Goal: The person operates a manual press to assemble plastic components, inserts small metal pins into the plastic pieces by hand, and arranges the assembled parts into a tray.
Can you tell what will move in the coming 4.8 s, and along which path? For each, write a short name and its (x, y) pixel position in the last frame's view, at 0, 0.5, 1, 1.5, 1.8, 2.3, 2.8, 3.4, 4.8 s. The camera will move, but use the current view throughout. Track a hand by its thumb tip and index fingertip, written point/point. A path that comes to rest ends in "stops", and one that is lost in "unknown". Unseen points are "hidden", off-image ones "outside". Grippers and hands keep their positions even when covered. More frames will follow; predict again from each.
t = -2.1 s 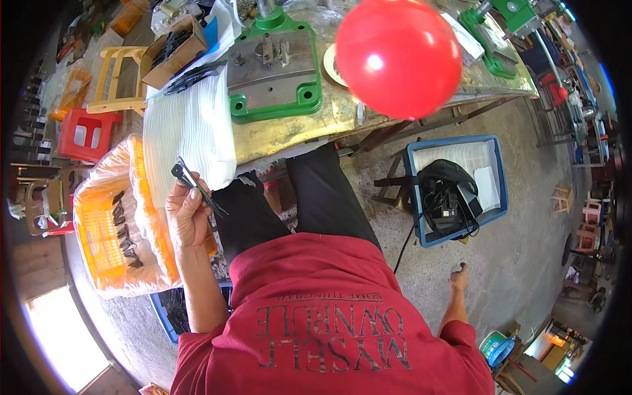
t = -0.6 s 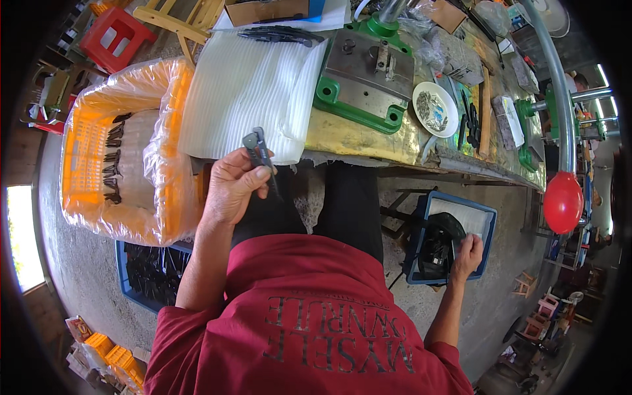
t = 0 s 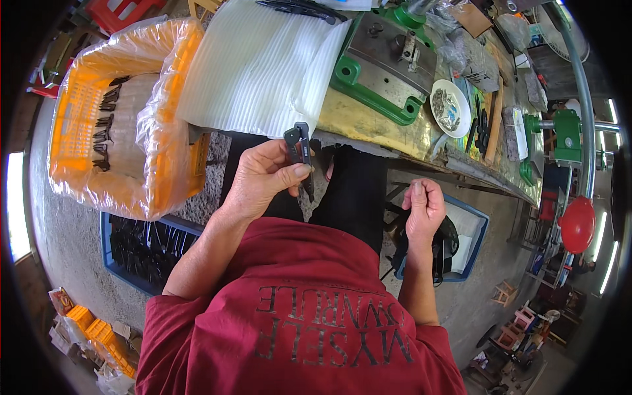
bunch of black plastic clip pieces: (301, 155) (288, 144) (216, 120) (278, 152) (287, 156) (287, 153) (286, 154) (282, 158) (236, 189)
left hand: (307, 168)/(308, 153) (294, 154)/(295, 141) (218, 126)/(218, 112) (284, 160)/(286, 150) (292, 167)/(293, 159) (290, 163)/(294, 155) (289, 161)/(293, 153) (289, 166)/(290, 160) (217, 207)/(204, 177)
right hand: (418, 185)/(415, 181) (340, 176)/(341, 175) (344, 171)/(342, 173) (309, 177)/(310, 179) (301, 187)/(306, 185) (307, 176)/(311, 181) (304, 180)/(311, 180) (299, 180)/(299, 178) (249, 207)/(257, 210)

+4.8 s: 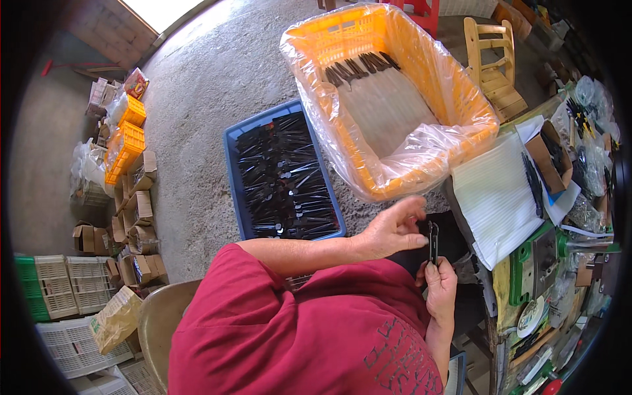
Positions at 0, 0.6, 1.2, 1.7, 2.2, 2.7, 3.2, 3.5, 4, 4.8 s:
bunch of black plastic clip pieces: (433, 244) (401, 266) (337, 214) (285, 150) hidden hidden hidden hidden hidden hidden
left hand: (425, 243)/(429, 216) (383, 264)/(396, 254) (324, 217)/(331, 209) (288, 151)/(286, 148) (295, 149)/(292, 145) (298, 146)/(296, 139) (345, 222)/(347, 216) (427, 253)/(434, 247) (521, 181)/(533, 180) (513, 182)/(525, 183)
right hand: (431, 262)/(425, 267) (403, 273)/(406, 276) (420, 255)/(420, 252) (423, 259)/(422, 257) (420, 260)/(420, 259) (422, 262)/(421, 259) (431, 271)/(430, 270) (437, 280)/(436, 277) (440, 292)/(440, 287) (436, 291)/(434, 287)

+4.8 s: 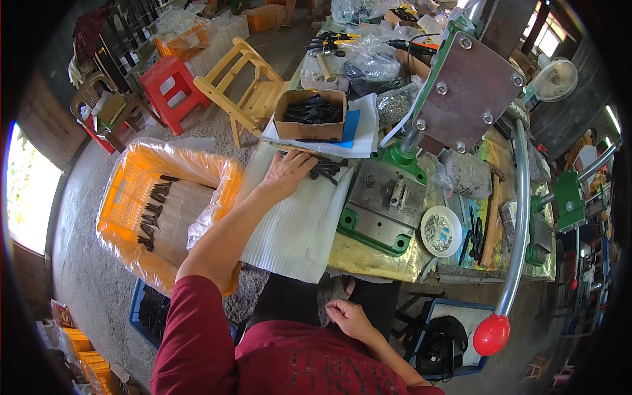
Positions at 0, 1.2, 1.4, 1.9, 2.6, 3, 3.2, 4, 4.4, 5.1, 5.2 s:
black plastic clip piece: hidden hidden hidden hidden (333, 177) (371, 283) (372, 294) (349, 294) (350, 301) stops
left hand: (305, 172)/(314, 160) (320, 162)/(319, 156) (321, 164)/(319, 158) (311, 170)/(309, 163) (317, 194)/(319, 185) (351, 293)/(355, 282) (358, 304)/(363, 293) (351, 309)/(352, 302) (351, 313)/(352, 307) stops
right hand: (329, 309)/(328, 306) (328, 309)/(328, 306) (328, 309)/(328, 307) (328, 309)/(328, 306) (338, 306)/(338, 303) (382, 299)/(384, 281) (390, 288)/(390, 282) (453, 239)/(455, 237) (449, 239)/(451, 239) stops

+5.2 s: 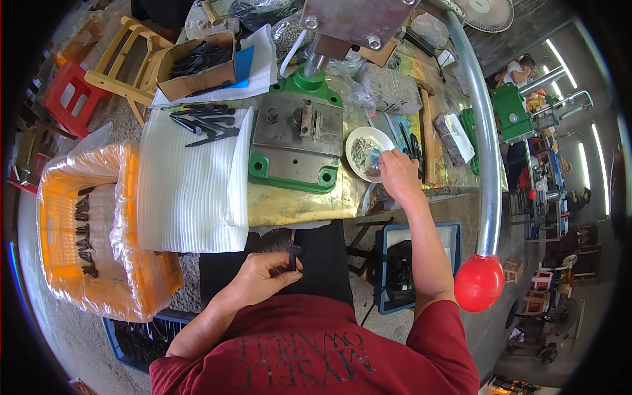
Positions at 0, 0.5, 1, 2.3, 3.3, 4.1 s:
black plastic clip piece: (292, 259) (294, 261) (295, 261) (299, 215) (273, 216) (271, 218)
small metal pin: hidden hidden (381, 155) (331, 210) (312, 230) (309, 231)
left hand: (298, 275)/(297, 269) (298, 276)/(297, 271) (300, 277)/(299, 271) (312, 230)/(313, 226) (284, 220)/(286, 213) (283, 221)/(286, 217)
right hand: (385, 164)/(385, 163) (388, 158)/(388, 154) (387, 153)/(385, 145) (338, 207)/(336, 205) (324, 225)/(319, 234) (318, 227)/(315, 233)

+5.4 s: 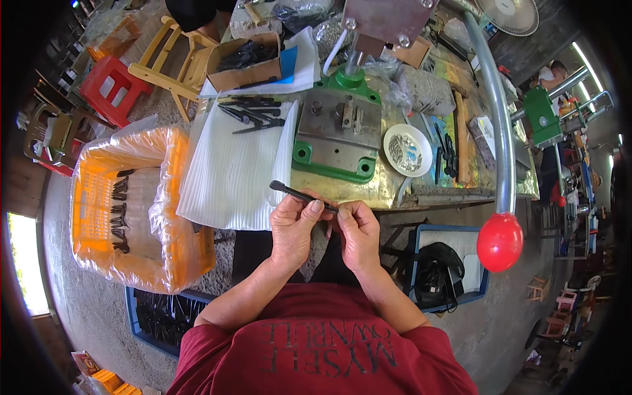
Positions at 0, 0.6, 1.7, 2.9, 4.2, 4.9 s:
black plastic clip piece: (303, 197) (313, 106) (332, 92) (349, 94) stops
steel press lever with red knob: (503, 118) (503, 118) (503, 118) (493, 105) (451, 107) (481, 102)
left hand: (320, 202)/(319, 196) (325, 114)/(325, 110) (337, 98)/(337, 97) (351, 102)/(345, 96) stops
right hand: (342, 208)/(341, 213) (361, 206)/(355, 212) (372, 219)/(368, 225) (486, 237)/(492, 205) (396, 184)/(405, 192) (451, 204)/(466, 220)

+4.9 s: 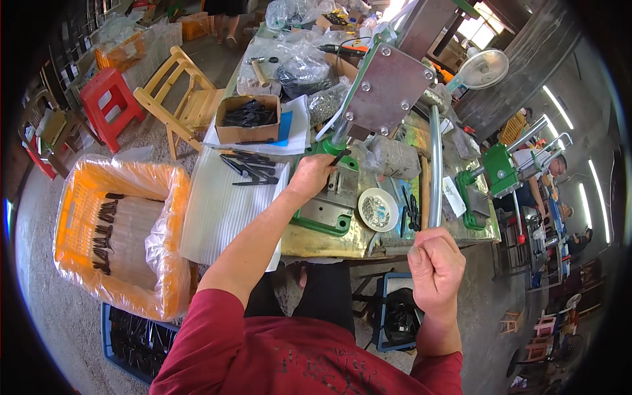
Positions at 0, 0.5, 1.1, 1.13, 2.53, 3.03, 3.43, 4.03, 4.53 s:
black plastic clip piece: (335, 161) (336, 160) (333, 156) (334, 156) (280, 160) (254, 203) (262, 220) stops
black plastic clip piece: (255, 183) (255, 183) (255, 183) (255, 183) (255, 183) (255, 183) (255, 183) (277, 191) (329, 267)
steel press lever with red knob: (436, 173) (442, 171) (407, 168) (411, 171) (447, 180) stops
left hand: (336, 167)/(331, 162) (336, 167)/(332, 162) (334, 166)/(332, 162) (331, 166)/(328, 162) (290, 164)/(292, 164) (259, 211)/(248, 212) (256, 200)/(251, 195) (267, 201)/(265, 195) (321, 278)/(321, 269)
right hand: (411, 244)/(422, 254) (423, 244)/(433, 254) (371, 238)/(383, 244) (373, 241)/(385, 247) (444, 254)/(429, 238) (405, 255)/(392, 252) (391, 254)/(379, 252) (360, 259)/(354, 257) (339, 263)/(336, 260)

